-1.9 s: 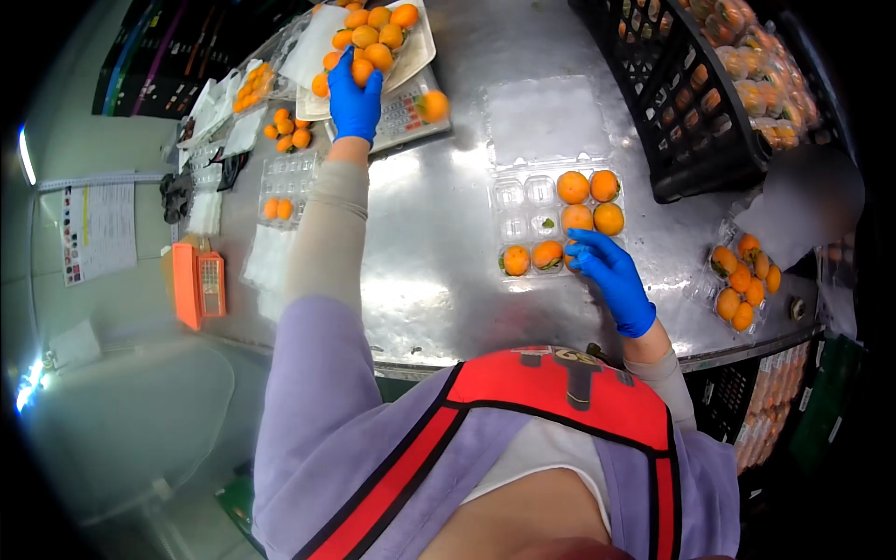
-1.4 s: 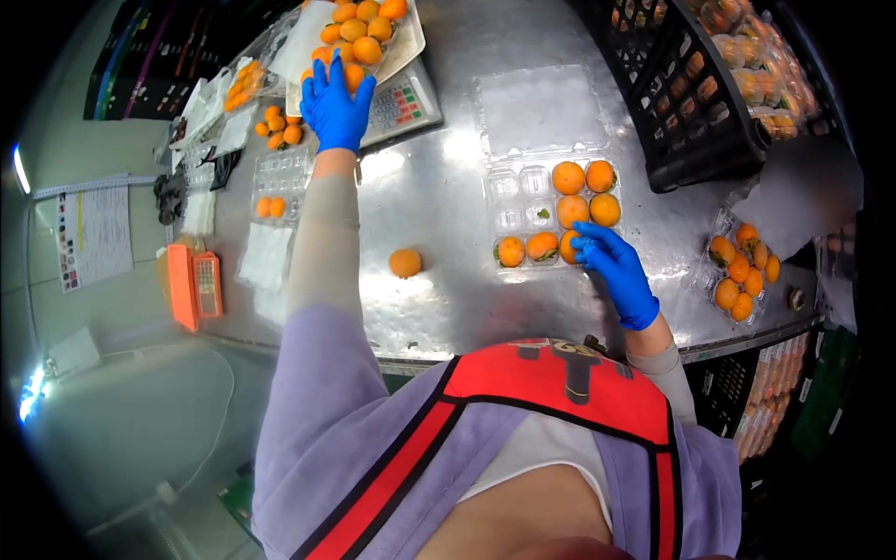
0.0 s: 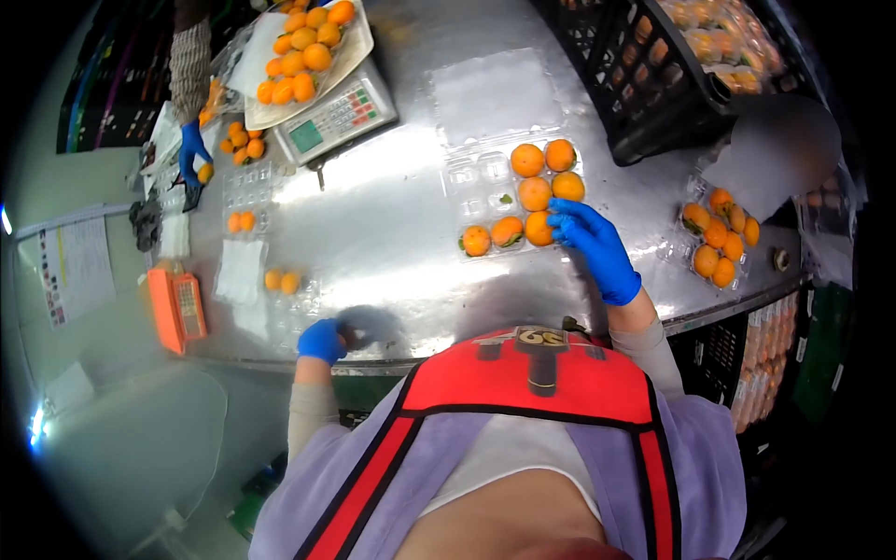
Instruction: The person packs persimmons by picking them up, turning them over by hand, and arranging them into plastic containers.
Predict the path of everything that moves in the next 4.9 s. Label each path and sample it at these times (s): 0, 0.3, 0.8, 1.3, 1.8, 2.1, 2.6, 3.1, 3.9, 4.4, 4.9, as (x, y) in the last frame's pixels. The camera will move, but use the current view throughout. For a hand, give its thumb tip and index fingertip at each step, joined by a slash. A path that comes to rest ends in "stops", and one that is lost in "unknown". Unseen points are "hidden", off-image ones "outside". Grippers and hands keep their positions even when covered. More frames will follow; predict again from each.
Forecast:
orange persimmon: hidden (395, 270) (579, 229) stops
pale orange persimmon: (535, 193) (535, 193) (535, 193) (538, 193) (546, 194) (548, 199) (575, 214) (567, 219) (558, 200) stops
left hand: (341, 338)/(340, 330) (404, 287)/(400, 247) (565, 240)/(576, 196) (538, 207)/(534, 172) (528, 201)/(540, 169) (533, 212)/(548, 176) (563, 253)/(559, 168) (556, 232)/(564, 165) (561, 242)/(537, 143) (561, 239)/(543, 155) (564, 237)/(545, 158)
right hand: (566, 228)/(556, 208) (606, 214)/(598, 194) (615, 223)/(606, 203) (576, 241)/(589, 209) (571, 237)/(587, 201) (583, 226)/(605, 187) (576, 235)/(596, 159) (566, 236)/(589, 189) (578, 232)/(618, 166) (586, 229)/(621, 165) (587, 226)/(610, 166)

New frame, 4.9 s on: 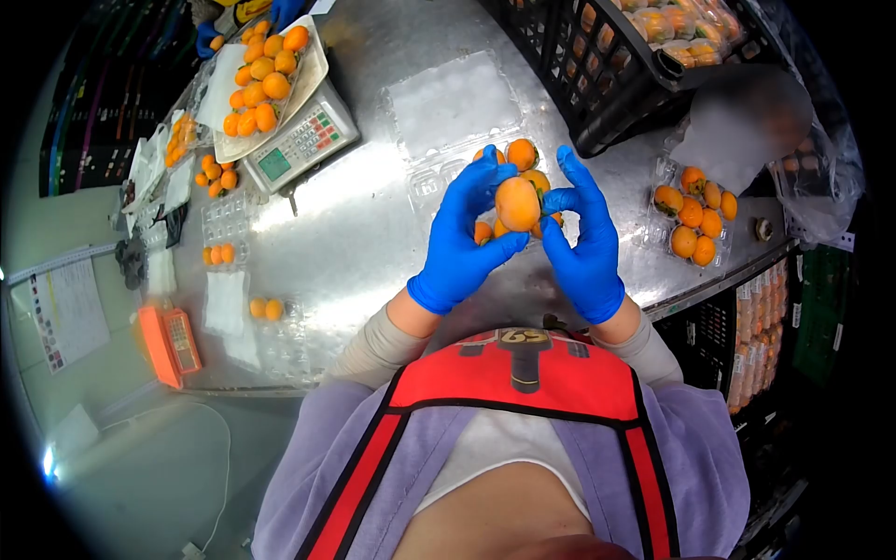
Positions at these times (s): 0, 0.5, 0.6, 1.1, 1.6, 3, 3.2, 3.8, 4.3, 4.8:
pale orange persimmon: (518, 204) (506, 203) (504, 203) (502, 198) (514, 211) (510, 215) (515, 219) (245, 224) (228, 221) (217, 227)
left hand: (525, 239)/(496, 163) (509, 225)/(494, 166) (508, 222)/(494, 167) (507, 220)/(490, 162) (513, 239)/(484, 150) (516, 237)/(511, 172) (520, 241)/(513, 176) (251, 219)/(237, 222) (238, 218)/(215, 222) (229, 222)/(208, 229)
right hand: (549, 224)/(564, 162) (543, 223)/(553, 163) (542, 224)/(551, 165) (549, 208)/(554, 161) (523, 242)/(547, 159) (546, 207)/(560, 153) (552, 201)/(560, 154) (561, 192)/(561, 152) (540, 188)/(540, 152) (535, 188)/(535, 153)

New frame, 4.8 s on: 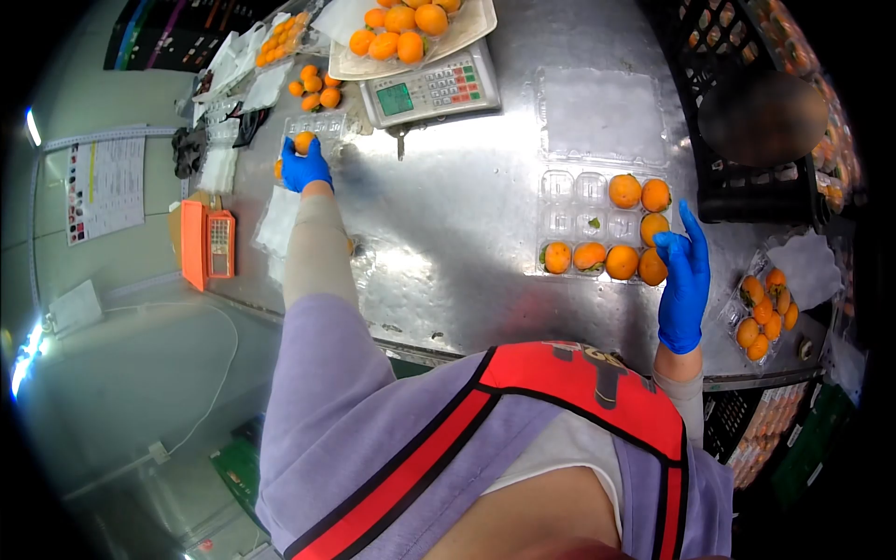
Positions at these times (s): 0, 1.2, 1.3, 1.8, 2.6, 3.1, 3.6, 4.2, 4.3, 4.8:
orange persimmon: (622, 262) (622, 262) (622, 262) (626, 263) (655, 260) (660, 258) (652, 253) (665, 262) (666, 264) (564, 134)
left hand: (318, 142)/(292, 141) (583, 277)/(601, 240) (583, 270)/(600, 239) (617, 278)/(636, 242) (641, 291)/(658, 230) (645, 255)/(649, 201) (647, 289)/(649, 192) (647, 295)/(656, 192) (649, 294)/(650, 192) (575, 162)/(538, 78)
right hand: (675, 244)/(682, 209) (683, 264)/(685, 233) (684, 270)/(687, 239) (681, 271)/(687, 237) (674, 280)/(672, 227) (653, 286)/(704, 228) (654, 289)/(702, 228) (652, 291)/(712, 231) (651, 288)/(718, 237) (667, 276)/(724, 228)

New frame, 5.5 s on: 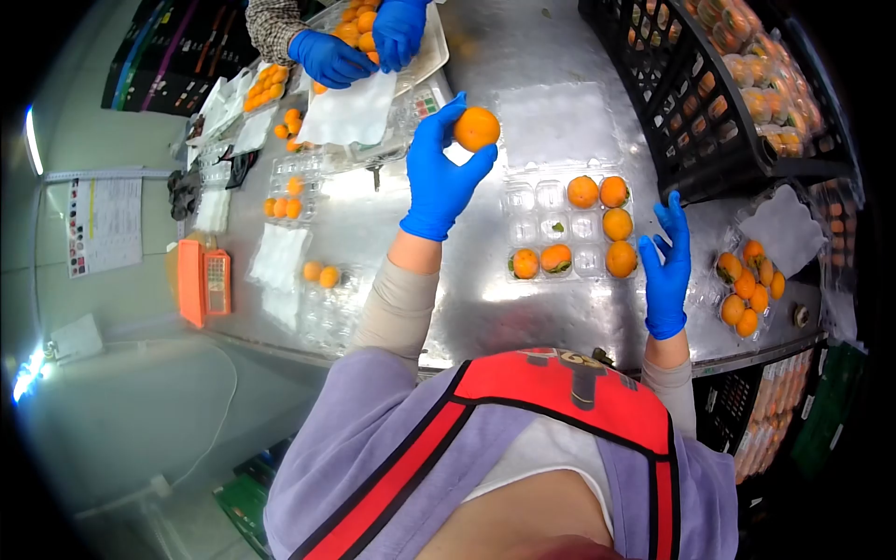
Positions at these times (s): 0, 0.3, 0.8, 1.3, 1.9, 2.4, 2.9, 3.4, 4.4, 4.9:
orange persimmon: (476, 129) (472, 124) (474, 124) (508, 111) (512, 103) (494, 94) (491, 85) (468, 68) (386, 43) (349, 62)
left hand: (491, 148)/(458, 101) (479, 138)/(463, 104) (450, 123)/(479, 105) (492, 110)/(504, 102) (496, 101)/(501, 86) (499, 104)/(495, 88) (481, 77)/(496, 78) (473, 71)/(455, 51) (376, 36)/(385, 31) (358, 69)/(343, 53)
right hand: (643, 243)/(673, 200) (658, 249)/(672, 221) (660, 243)/(668, 224) stops

